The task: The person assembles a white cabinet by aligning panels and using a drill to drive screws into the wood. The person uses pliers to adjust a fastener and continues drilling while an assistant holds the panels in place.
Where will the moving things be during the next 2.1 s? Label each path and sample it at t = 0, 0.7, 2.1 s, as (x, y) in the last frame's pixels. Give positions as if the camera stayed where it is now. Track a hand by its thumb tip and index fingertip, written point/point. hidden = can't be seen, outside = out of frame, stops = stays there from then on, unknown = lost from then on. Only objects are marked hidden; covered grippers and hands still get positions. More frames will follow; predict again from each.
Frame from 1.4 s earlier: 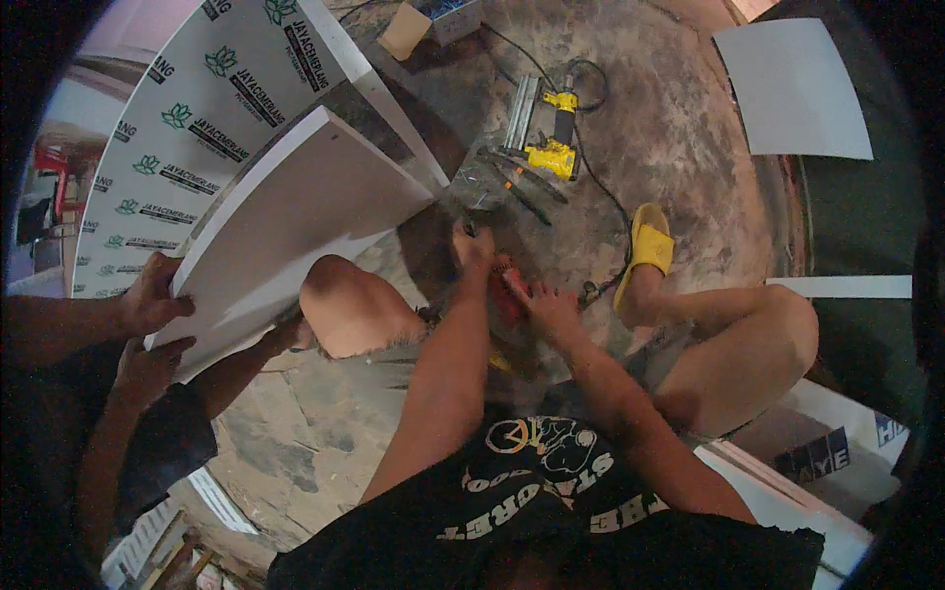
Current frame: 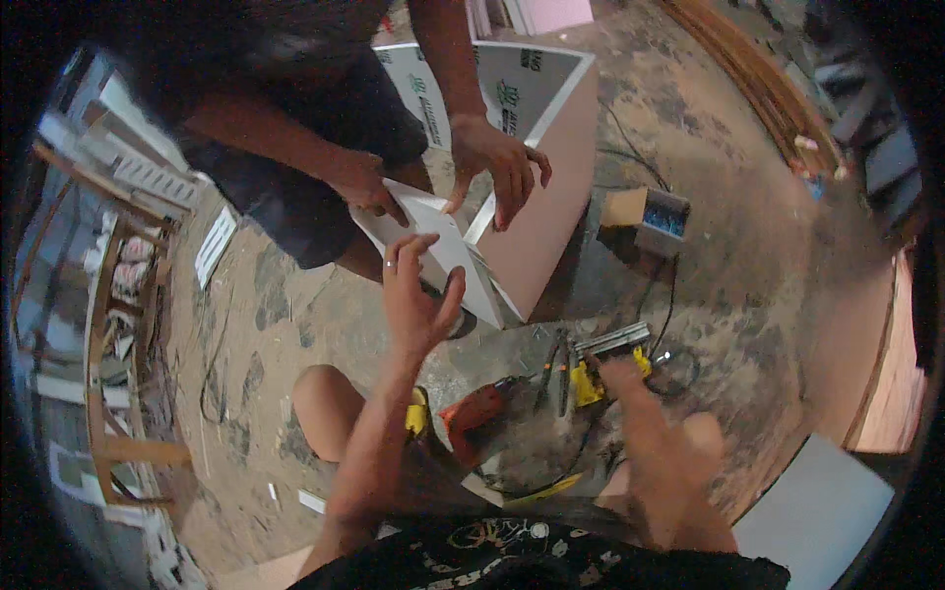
yellow nail gun: (608, 366) (619, 368) (645, 318)
plain white cabinet panel: (440, 251) (459, 268) (454, 265)
left hand: (462, 269)/(439, 237) (467, 246)/(459, 216) (478, 242)/(480, 211)
right hand: (617, 383)/(594, 350) (618, 395)/(599, 352) (630, 343)/(647, 320)

